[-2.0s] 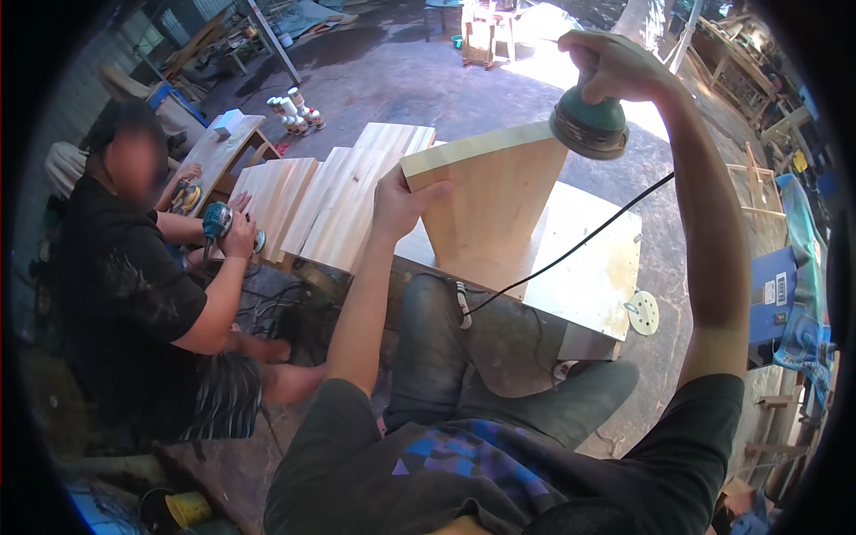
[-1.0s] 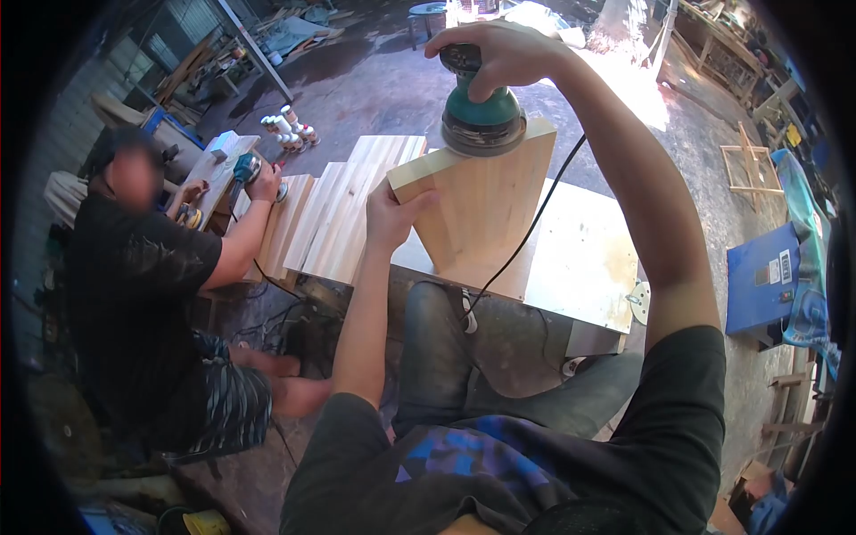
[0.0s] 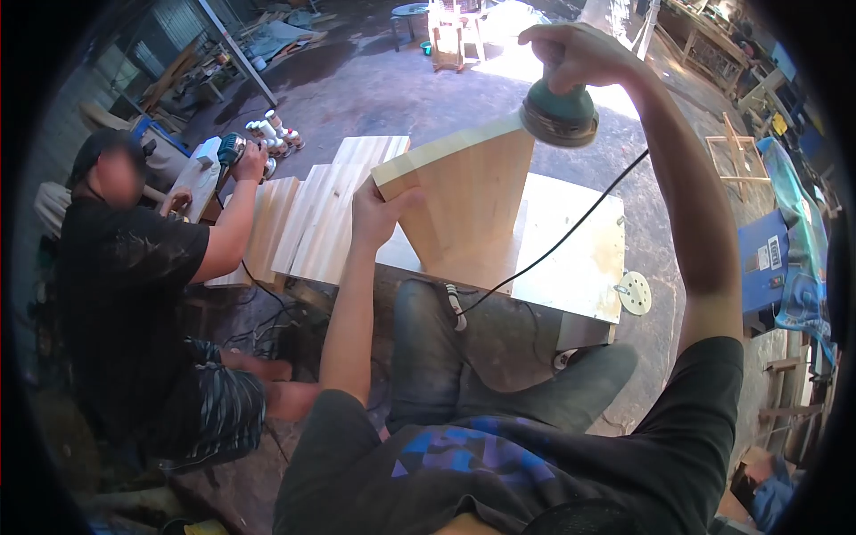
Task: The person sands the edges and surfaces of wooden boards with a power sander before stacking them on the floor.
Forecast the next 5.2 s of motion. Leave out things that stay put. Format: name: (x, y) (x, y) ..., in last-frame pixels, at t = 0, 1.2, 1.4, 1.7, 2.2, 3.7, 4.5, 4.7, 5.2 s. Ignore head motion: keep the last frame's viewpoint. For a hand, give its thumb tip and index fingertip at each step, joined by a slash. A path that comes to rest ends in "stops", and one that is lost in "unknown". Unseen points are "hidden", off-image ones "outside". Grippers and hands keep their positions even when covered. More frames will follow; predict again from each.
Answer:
thick wooden board: (460, 195) (463, 204) (459, 208) (459, 207) (466, 188) (453, 195) (446, 210) (444, 209) (453, 211)
teal corded orbital sander: (559, 106) (425, 123) (397, 138) (396, 139) (493, 87) (440, 96) (361, 145) (352, 147) (395, 158)
right hand: (562, 88)/(519, 38) (425, 106)/(373, 71) (391, 119)/(337, 90) (390, 121)/(334, 92) (495, 70)/(453, 32) (442, 78)/(400, 43) (358, 125)/(308, 97) (348, 128)/(298, 101) (394, 132)/(335, 105)

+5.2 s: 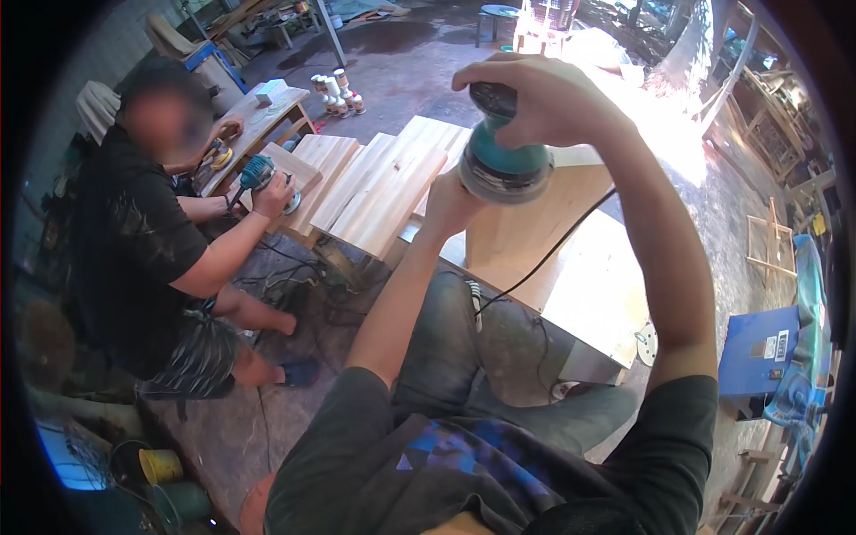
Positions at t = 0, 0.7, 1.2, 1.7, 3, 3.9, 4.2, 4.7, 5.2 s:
thick wooden board: (527, 221) (532, 212) (538, 209) (538, 208) (536, 219) (535, 207) (532, 206) (530, 211) (543, 176)
teal corded orbital sander: (506, 155) (609, 147) (640, 144) (613, 118) (472, 148) (599, 122) (515, 135) (604, 143) (694, 267)
left hand: (500, 192)/(489, 169) (504, 191)/(493, 169) (505, 193)/(495, 172) (505, 193)/(494, 171) (510, 200)/(500, 170) (507, 190)/(495, 169) (508, 195)/(495, 173) (493, 217)/(487, 198) (495, 192)/(483, 171)
right hand: (512, 130)/(462, 82) (616, 122)/(590, 73) (652, 123)/(630, 78) (621, 98)/(605, 56) (468, 128)/(422, 78) (606, 99)/(586, 54) (515, 110)/(480, 59) (606, 118)/(577, 68) (702, 255)/(701, 214)

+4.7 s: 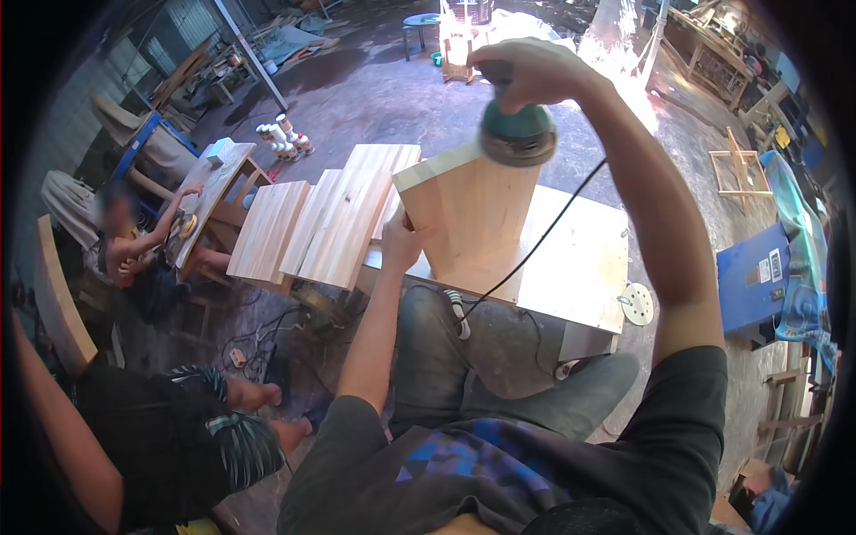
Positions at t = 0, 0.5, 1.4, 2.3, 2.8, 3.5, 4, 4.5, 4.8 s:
thick wooden board: (472, 210) (473, 174) (484, 209) (479, 207) (477, 201) (467, 204) (474, 206) (480, 203) (481, 204)
teal corded orbital sander: (516, 126) (652, 218) (664, 231) (516, 134) (480, 119) (398, 126) (414, 134) (462, 125) (489, 122)
left hand: (438, 226)/(429, 209) (431, 202)/(416, 184) (530, 164)/(541, 147) (441, 174)/(423, 163) (438, 178)/(425, 167) (444, 169)/(415, 157) (443, 172)/(420, 159) stops
right hand: (511, 100)/(472, 61) (657, 204)/(646, 163) (674, 221)/(666, 176) (517, 112)/(484, 67) (482, 99)/(448, 60) (390, 108)/(354, 78) (413, 116)/(369, 77) (464, 107)/(420, 62) (492, 105)/(454, 60)

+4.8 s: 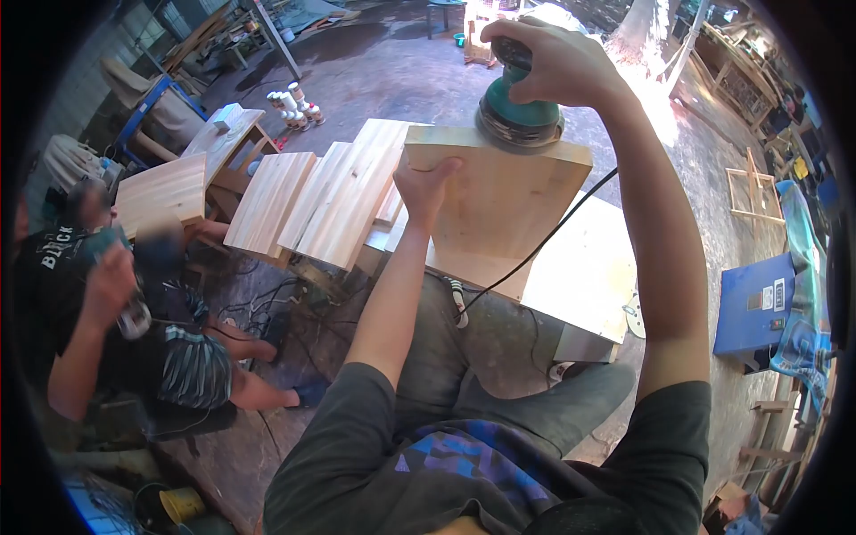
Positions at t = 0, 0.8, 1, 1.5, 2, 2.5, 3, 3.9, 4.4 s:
teal corded orbital sander: (519, 108) (526, 102) (499, 100) (429, 99) (516, 102) (509, 107) (535, 118) (490, 103) (444, 116)
right hand: (525, 90)/(486, 36) (531, 84)/(499, 32) (503, 81)/(467, 31) (429, 83)/(389, 39) (522, 84)/(481, 31) (511, 86)/(469, 36) (541, 96)/(502, 46) (498, 86)/(457, 37) (447, 95)/(400, 45)

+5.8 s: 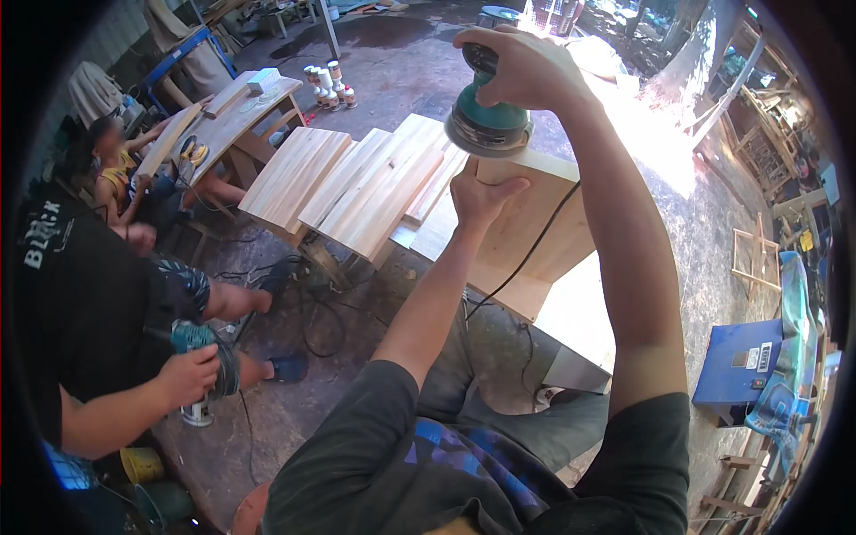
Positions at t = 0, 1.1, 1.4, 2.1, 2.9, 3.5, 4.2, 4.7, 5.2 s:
thick wooden board: (532, 218) (541, 220) (541, 220) (537, 214) (544, 209) (539, 209) (551, 205) stops
teal corded orbital sander: (488, 114) (534, 134) (535, 131) (493, 118) (568, 126) (511, 126) (617, 134) (623, 134) (636, 142)
left hand: (531, 180)/(495, 150) (525, 177)/(492, 165) (526, 180)/(493, 168) stops
right hand: (493, 96)/(460, 41) (540, 114)/(505, 56) (537, 110)/(505, 54) (493, 99)/(463, 44) (575, 110)/(552, 52) (512, 105)/(482, 48) (622, 120)/(610, 67) (627, 114)/(622, 69) (640, 119)/(635, 76)

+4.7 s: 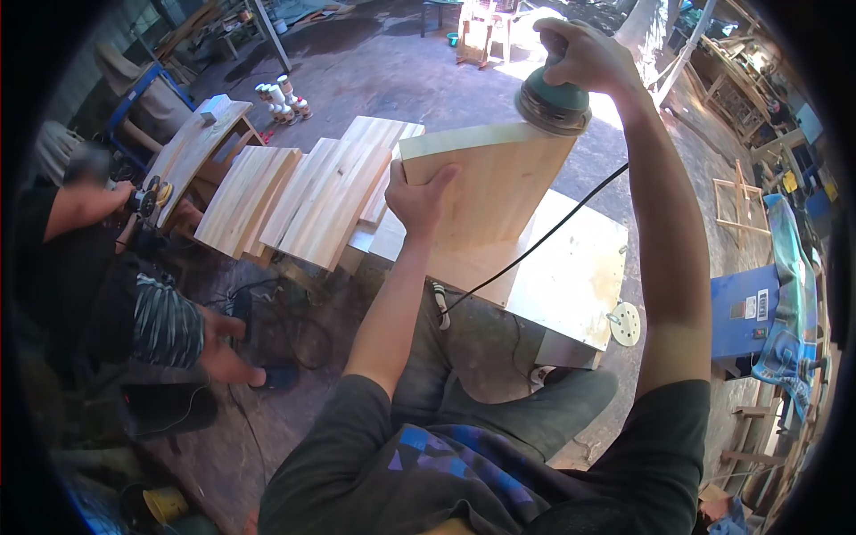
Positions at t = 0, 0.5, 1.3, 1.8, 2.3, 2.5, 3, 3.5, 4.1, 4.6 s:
teal corded orbital sander: (555, 95) (571, 101) (539, 94) (518, 95) (590, 123) (589, 128) (600, 123) (559, 93) (537, 88) (597, 118)
right hand: (555, 72)/(542, 26) (570, 76)/(558, 30) (540, 77)/(519, 23) (522, 86)/(488, 27) (590, 98)/(579, 59) (591, 99)/(596, 73) (601, 97)/(600, 71) (561, 75)/(544, 26) (538, 71)/(517, 23) (602, 94)/(579, 45)

